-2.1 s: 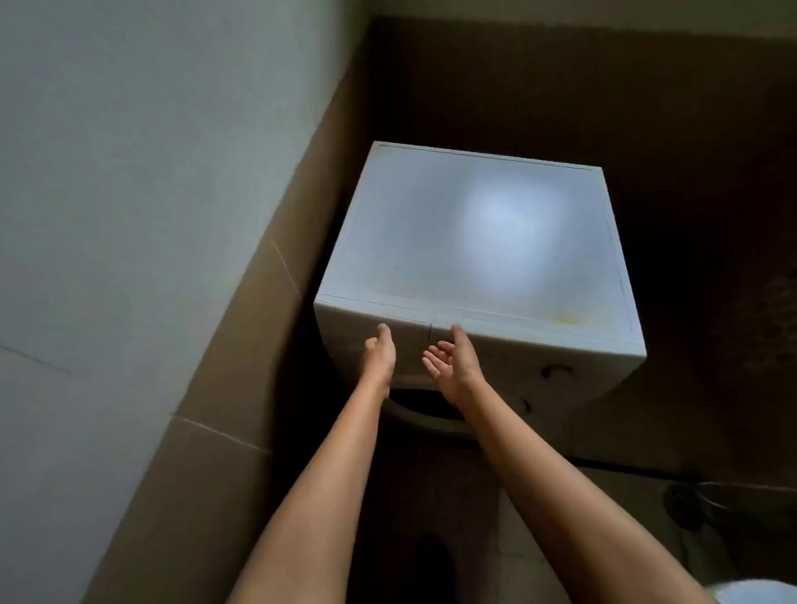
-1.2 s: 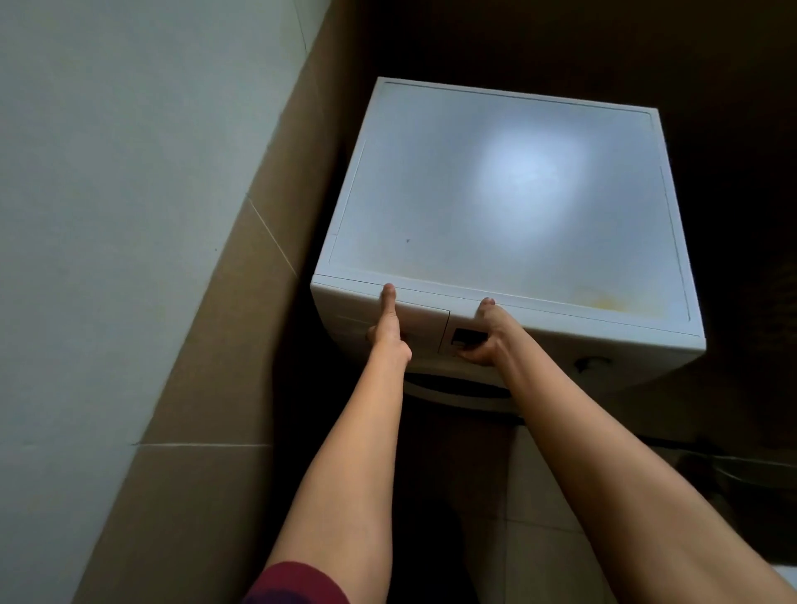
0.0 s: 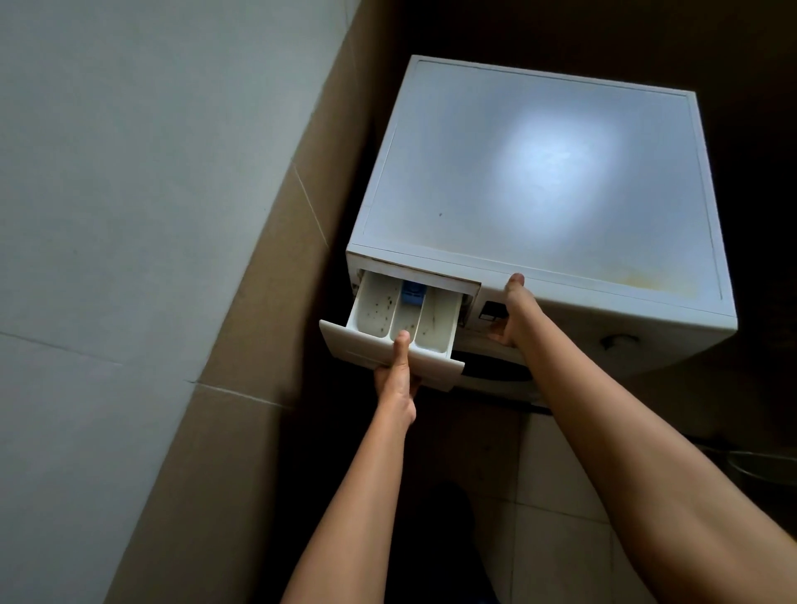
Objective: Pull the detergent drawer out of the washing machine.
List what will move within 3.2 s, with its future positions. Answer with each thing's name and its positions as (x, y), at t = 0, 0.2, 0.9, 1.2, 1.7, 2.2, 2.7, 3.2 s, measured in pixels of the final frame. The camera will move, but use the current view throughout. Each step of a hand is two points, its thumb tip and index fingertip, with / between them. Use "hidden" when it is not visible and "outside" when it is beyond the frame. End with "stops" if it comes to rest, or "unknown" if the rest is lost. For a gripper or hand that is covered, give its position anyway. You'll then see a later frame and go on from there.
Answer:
white detergent drawer with blue insert: (401, 324) (400, 331) (394, 331) (392, 331) (391, 329) (388, 343) (405, 406) (612, 532)
left hand: (410, 335)/(399, 350) (411, 350)/(398, 362) (408, 337)/(400, 356) (409, 346)/(407, 362) (405, 349)/(404, 365) (393, 377)/(396, 389) (405, 443)/(395, 446) (602, 581)/(543, 543)
right hand: (515, 273)/(508, 299) (514, 279)/(509, 303) (419, 321)/(413, 294) (416, 322)/(413, 297) (420, 325)/(415, 306) (414, 352)/(408, 320) (495, 392)/(498, 344) outside/(790, 559)

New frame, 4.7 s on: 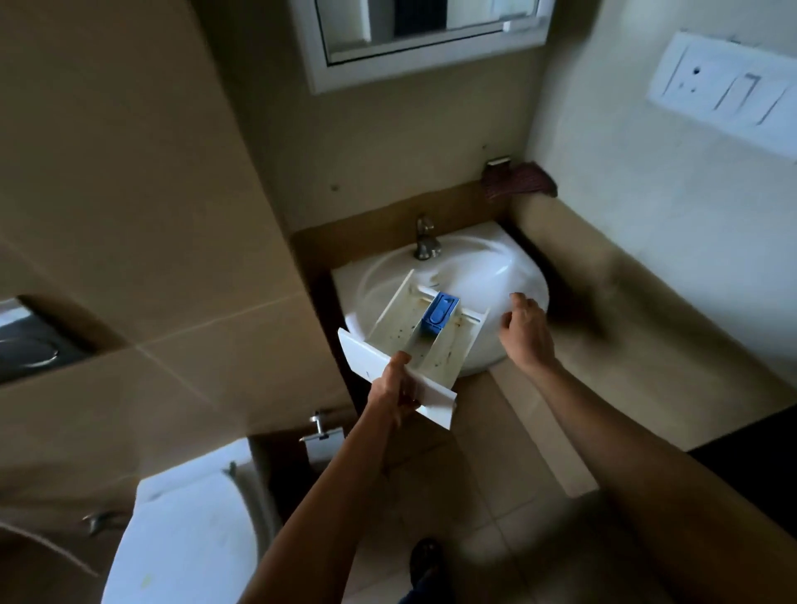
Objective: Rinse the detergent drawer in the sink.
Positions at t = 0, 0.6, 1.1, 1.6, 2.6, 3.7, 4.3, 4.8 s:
white detergent drawer with blue insert: (416, 344) (438, 306) (439, 304) (438, 304) (447, 296) (447, 297) (449, 300) (455, 305)
left hand: (412, 358)/(408, 376) (437, 301)/(427, 333) (433, 292)/(427, 328) (426, 298)/(418, 330) (424, 287)/(419, 318) (425, 288)/(426, 313) stops
right hand: (512, 320)/(516, 306) (491, 253)/(494, 240) (431, 225)/(431, 211) (425, 225)/(424, 222) (434, 221)/(423, 216) (437, 264)/(428, 265) (434, 266)/(428, 268) (424, 294)/(414, 288)

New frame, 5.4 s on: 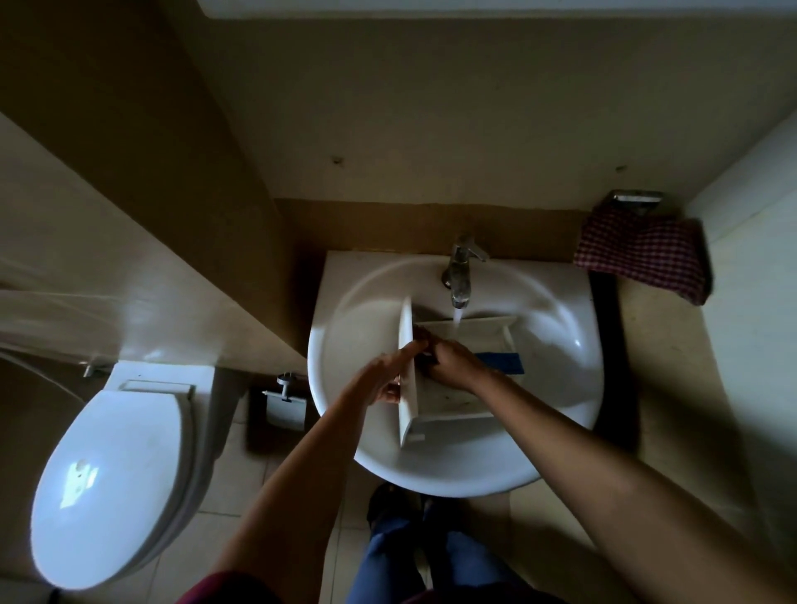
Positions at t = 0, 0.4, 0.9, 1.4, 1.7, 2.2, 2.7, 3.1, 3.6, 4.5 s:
white detergent drawer with blue insert: (453, 386) (454, 372) (458, 369) (457, 367) (460, 371) (460, 358) (450, 368) (446, 370) stops
right hand: (415, 359)/(411, 339) (457, 311)/(450, 306) (450, 317)/(441, 313) (452, 313)/(446, 306) (435, 346)/(425, 340) (428, 400)/(418, 382) (455, 310)/(446, 306) (445, 329)/(433, 326) (459, 316)/(453, 311) (465, 317)/(454, 315)

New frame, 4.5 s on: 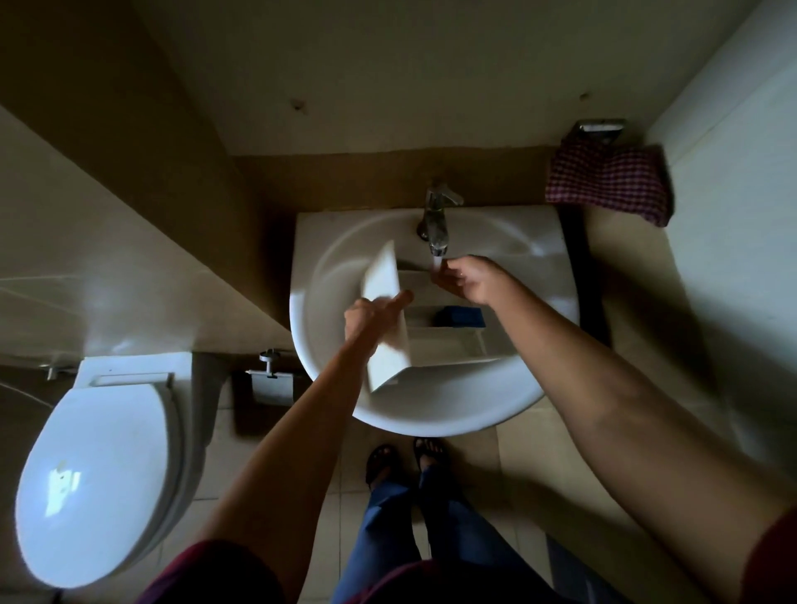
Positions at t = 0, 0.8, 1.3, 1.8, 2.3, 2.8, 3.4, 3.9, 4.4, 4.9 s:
white detergent drawer with blue insert: (426, 318) (427, 319) (423, 319) (420, 319) (420, 321) (416, 325) (404, 308) (406, 303) (409, 316) (401, 315)
left hand: (408, 289)/(390, 319) (410, 288)/(392, 320) (408, 284)/(394, 317) (406, 286)/(395, 315) (384, 295)/(388, 314) (381, 323)/(389, 313) (389, 299)/(387, 298) (390, 294)/(388, 300) (365, 283)/(361, 297) (368, 279)/(363, 282)
right hand: (444, 266)/(434, 266) (437, 280)/(427, 281) (422, 290)/(423, 292) (427, 292)/(443, 298) (439, 263)/(432, 257) (423, 261)/(414, 257) (392, 330)/(378, 293) (416, 353)/(395, 304) (432, 323)/(413, 326) (437, 307)/(420, 298)

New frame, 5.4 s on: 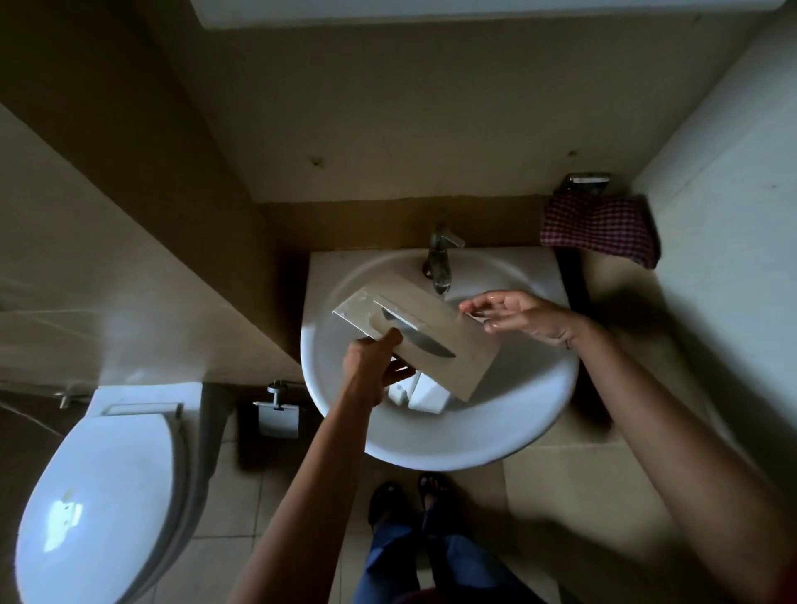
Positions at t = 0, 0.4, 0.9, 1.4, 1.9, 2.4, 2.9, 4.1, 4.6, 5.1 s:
white detergent drawer with blue insert: (417, 346) (401, 348) (387, 362) (386, 377) (370, 359) (361, 358) (365, 357) (370, 345) (360, 340) (375, 342)
left hand: (402, 339)/(402, 342) (398, 312)/(400, 319) (399, 288)/(366, 290) (399, 331)/(381, 336) (390, 327)/(348, 331) (406, 376)/(370, 353) (408, 368)/(379, 347) (403, 360)/(372, 337) (397, 350)/(364, 327) (405, 360)/(371, 339)
right hand: (481, 333)/(462, 312) (438, 312)/(440, 326) (428, 305)/(433, 343) (436, 325)/(429, 353) (435, 305)/(437, 300) (434, 299)/(427, 297) (409, 292)/(389, 287) (431, 305)/(426, 322) (385, 282)/(376, 258) (412, 288)/(409, 290)

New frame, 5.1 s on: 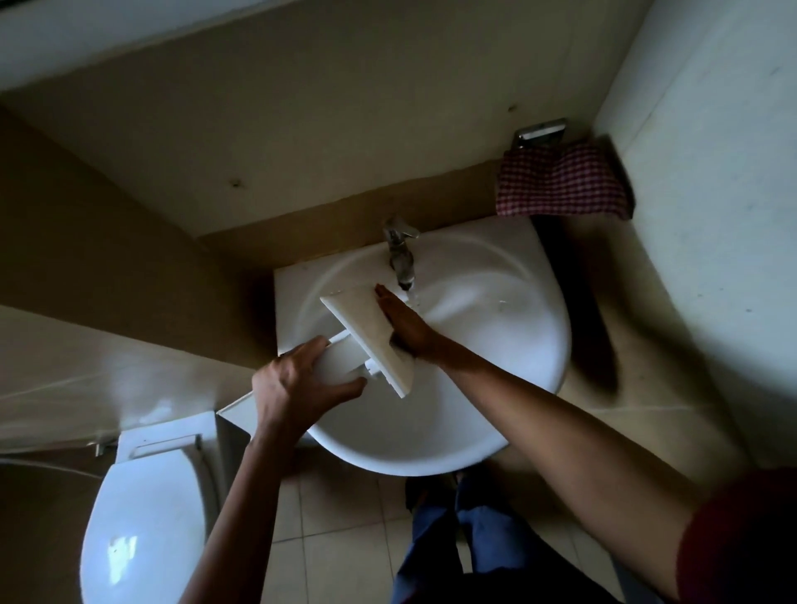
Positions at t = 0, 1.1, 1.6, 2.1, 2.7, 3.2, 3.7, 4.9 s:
white detergent drawer with blue insert: (331, 366) (328, 373) (323, 365) (323, 367) (324, 373) (327, 376) (332, 382) (400, 398)
left hand: (365, 380)/(328, 362) (366, 388)/(334, 354) (360, 381)/(320, 340) (360, 381)/(322, 339) (362, 348)/(324, 337) (328, 335)/(310, 344) (258, 325)/(292, 347) (337, 381)/(337, 376)
right hand: (372, 293)/(375, 292) (348, 304)/(327, 282) (391, 328)/(390, 337) (404, 299)/(406, 312) (363, 284)/(366, 306) (364, 308)/(379, 328) (343, 284)/(347, 302) (333, 355)/(333, 347)

